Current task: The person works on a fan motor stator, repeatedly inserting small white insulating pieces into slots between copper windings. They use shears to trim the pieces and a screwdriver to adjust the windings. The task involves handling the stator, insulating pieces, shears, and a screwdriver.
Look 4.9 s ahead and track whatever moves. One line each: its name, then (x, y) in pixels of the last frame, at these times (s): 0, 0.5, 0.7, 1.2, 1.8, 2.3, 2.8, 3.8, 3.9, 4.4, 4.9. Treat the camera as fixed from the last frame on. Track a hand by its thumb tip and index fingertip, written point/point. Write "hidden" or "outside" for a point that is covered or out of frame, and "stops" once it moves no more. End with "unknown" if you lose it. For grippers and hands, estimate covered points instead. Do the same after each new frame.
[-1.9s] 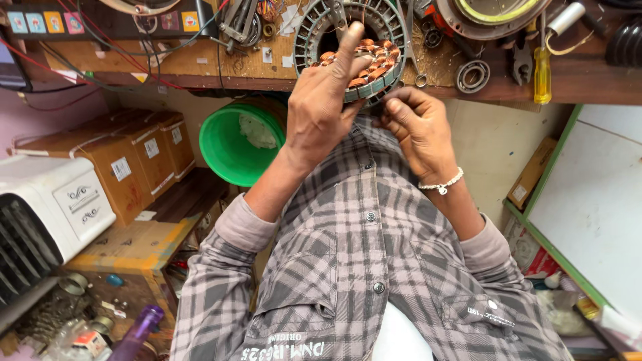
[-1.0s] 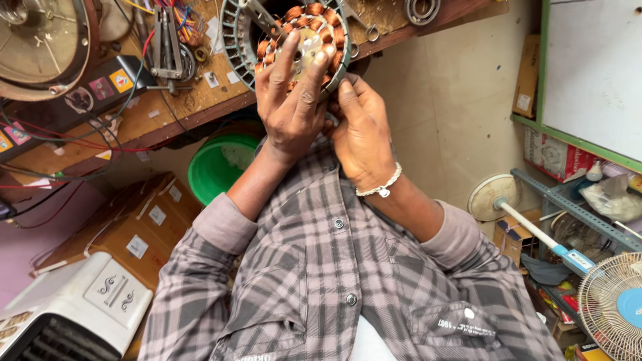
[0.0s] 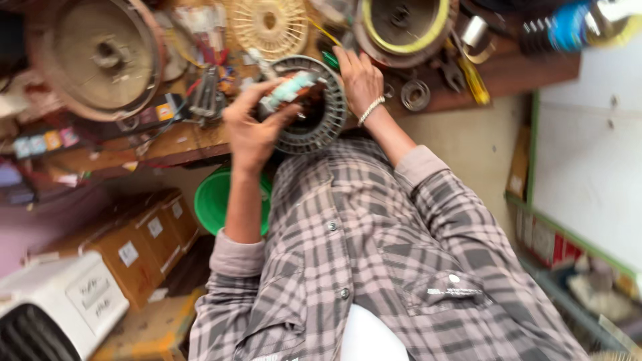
copper-wound fan stator with shaft: (290, 92) (238, 108) (234, 112) (234, 111) (234, 111) (229, 98) (307, 96) (336, 74) (332, 85) (298, 92) (282, 98)
green-handled screwdriver: (329, 60) outside (267, 28) (256, 46) (243, 68) (302, 28) hidden hidden hidden hidden hidden
small white insulating piece: hidden hidden hidden hidden hidden (236, 104) (300, 108) (417, 115) (420, 130) (388, 101) (299, 88)
left hand: (300, 106)/(284, 79) (259, 117)/(223, 87) (253, 119)/(223, 93) (254, 114)/(232, 103) (254, 121)/(230, 109) (244, 105)/(213, 84) (318, 114)/(299, 99) (347, 87)/(328, 72) (341, 92)/(323, 75) (303, 115)/(280, 87) (292, 110)/(273, 84)
right hand: (341, 70)/(339, 47) outside (258, 30)/outside (241, 45)/outside (229, 55)/(235, 37) (300, 31)/outside (349, 110)/(345, 110) (416, 119)/(411, 120) (423, 126)/(423, 126) (395, 102)/(401, 85) (304, 86)/(309, 86)

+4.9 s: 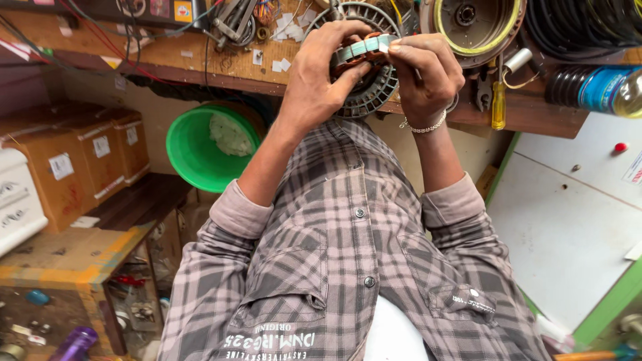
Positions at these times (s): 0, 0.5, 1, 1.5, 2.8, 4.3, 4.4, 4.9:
copper-wound fan stator with shaft: (363, 50) (353, 49) (346, 50) (345, 49) (337, 49) (337, 52) (336, 55) (338, 57)
small white insulating piece: (385, 46) (378, 55) (364, 55) (356, 59) (363, 55) (348, 58) (348, 60) (355, 67)
left hand: (364, 68)/(364, 30) (361, 66)/(359, 30) (349, 62)/(351, 25) (350, 62)/(346, 34) (344, 64)/(345, 29) (347, 62)/(341, 36) (347, 62)/(341, 37) (359, 78)/(336, 42)
right hand: (390, 46)/(400, 47) (387, 51)/(391, 53) (368, 52)/(376, 49) (362, 60)/(361, 56) (368, 51)/(375, 48) (352, 62)/(345, 57) (351, 61)/(343, 58) (353, 75)/(365, 38)

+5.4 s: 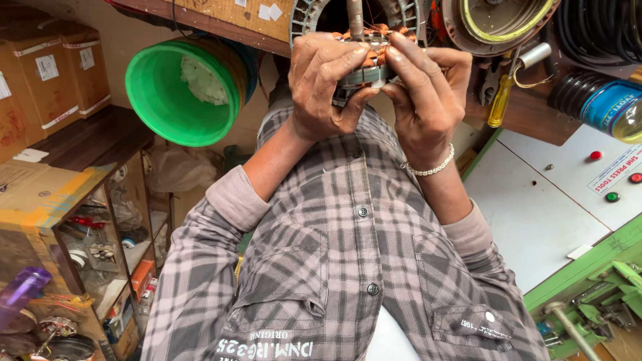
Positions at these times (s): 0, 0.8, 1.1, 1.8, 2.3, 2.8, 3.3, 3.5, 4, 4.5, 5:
copper-wound fan stator with shaft: (365, 62) (362, 58) (363, 58) (364, 52) (397, 45) (383, 57) stops
metal shears: hidden hidden hidden hidden (442, 64) (434, 73) (432, 98) (428, 105) (479, 158) (403, 148) (401, 142)
small white insulating piece: (264, 12) (264, 12) (264, 12) (264, 12) (264, 12) (271, 24) (277, 36) (278, 59) (302, 75) (406, 99) (401, 96)
left hand: (379, 90)/(360, 51) (377, 92)/(359, 57) (379, 90)/(360, 57) (380, 78)/(363, 49) (400, 54)/(384, 25) (296, 55)/(277, 28) (275, 64)/(274, 33) (277, 59)/(276, 52) (299, 81)/(302, 64) (403, 100)/(409, 87) (397, 91)/(401, 85)
right hand: (371, 83)/(391, 47) (369, 87)/(385, 51) (370, 86)/(386, 52) (378, 70)/(393, 44) (430, 97)/(428, 87) (415, 85)/(439, 72) (420, 101)/(445, 80) (413, 118)/(446, 92) (414, 181)/(424, 161) (383, 225)/(371, 165) (380, 216)/(371, 161)

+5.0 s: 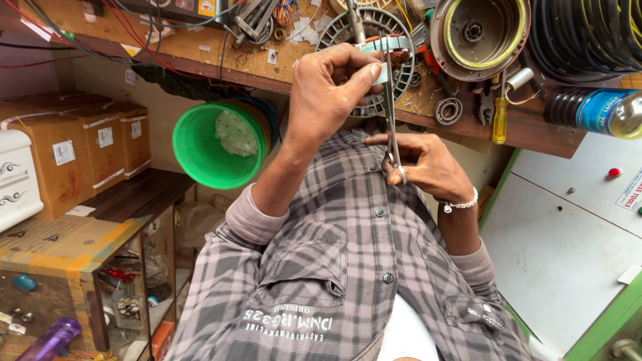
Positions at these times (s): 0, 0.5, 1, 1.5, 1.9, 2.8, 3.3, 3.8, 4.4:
metal shears: (390, 118) (389, 121) (389, 115) (372, 115) (372, 115) (403, 159) (402, 96) hidden hidden
small white insulating piece: (381, 74) (360, 46) (356, 71) (356, 76) (356, 74) (346, 64) (334, 122) (362, 124) (394, 97)
left hand: (375, 65)/(378, 63) (353, 50)/(353, 45) (346, 71)/(349, 57) (348, 72)/(351, 71) (343, 70)/(348, 71) (337, 62)/(344, 61) (326, 120)/(330, 111) (353, 127)/(353, 126) (393, 101)/(395, 106)
right hand: (381, 183)/(369, 143) (378, 178)/(369, 152) (373, 185)/(360, 135) (367, 186)/(353, 145) (366, 184)/(354, 147) (383, 154)/(385, 139) (402, 88)/(409, 83) (367, 127)/(370, 109) (408, 114)/(413, 101)

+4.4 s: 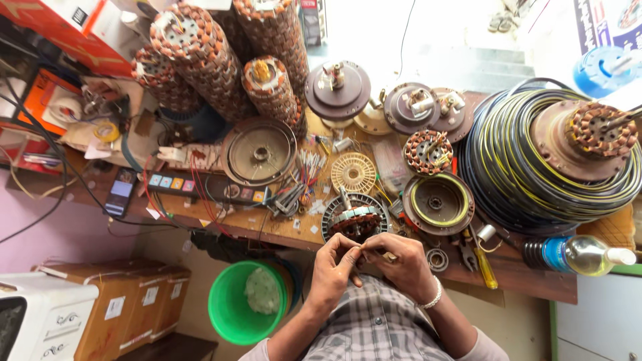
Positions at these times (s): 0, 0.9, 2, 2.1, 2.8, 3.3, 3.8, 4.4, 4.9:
copper-wound fan stator with shaft: (355, 218) (355, 218) (355, 218) (355, 218) (355, 218) (355, 218) (355, 218) (376, 240) (367, 233)
small white insulating piece: (361, 247) (374, 249) (372, 261) (371, 263) (354, 261) (361, 257) (381, 283) (442, 280) (408, 249)
left hand: (359, 248)/(361, 251) (369, 254)/(369, 248) (367, 264)/(368, 262) (368, 266)/(368, 263) (348, 264)/(345, 262) (353, 267)/(348, 259) (365, 295)/(367, 274) (364, 286)/(359, 245) (354, 241)/(341, 216)
right hand: (367, 254)/(367, 246) (378, 246)/(376, 238) (375, 267)/(379, 263) (374, 268)/(379, 263) (360, 262)/(361, 255) (362, 254)/(369, 250) (391, 277)/(392, 278) (448, 288)/(446, 287) (407, 247)/(415, 247)

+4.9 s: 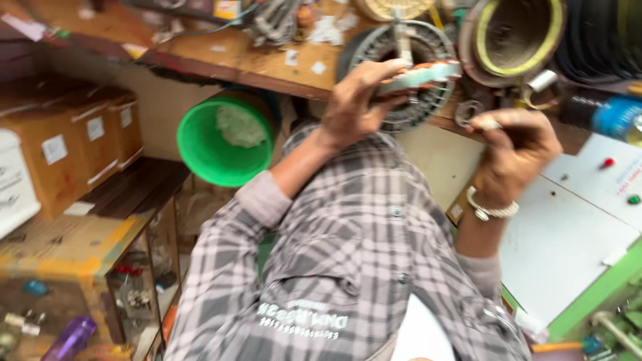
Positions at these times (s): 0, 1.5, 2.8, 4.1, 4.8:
copper-wound fan stator with shaft: (413, 79) (409, 80) (409, 72) (390, 94) (392, 84)
small white insulating piece: (490, 124) (423, 88) (413, 79) hidden hidden
left hand: (408, 103)/(403, 61) (416, 96)/(422, 48) (406, 83)/(408, 55) (409, 111)/(394, 85) (397, 94)/(386, 69)
right hand: (491, 121)/(503, 122) (427, 86)/(436, 85) (422, 87)/(416, 77) (403, 110)/(413, 82) (426, 106)/(440, 76)

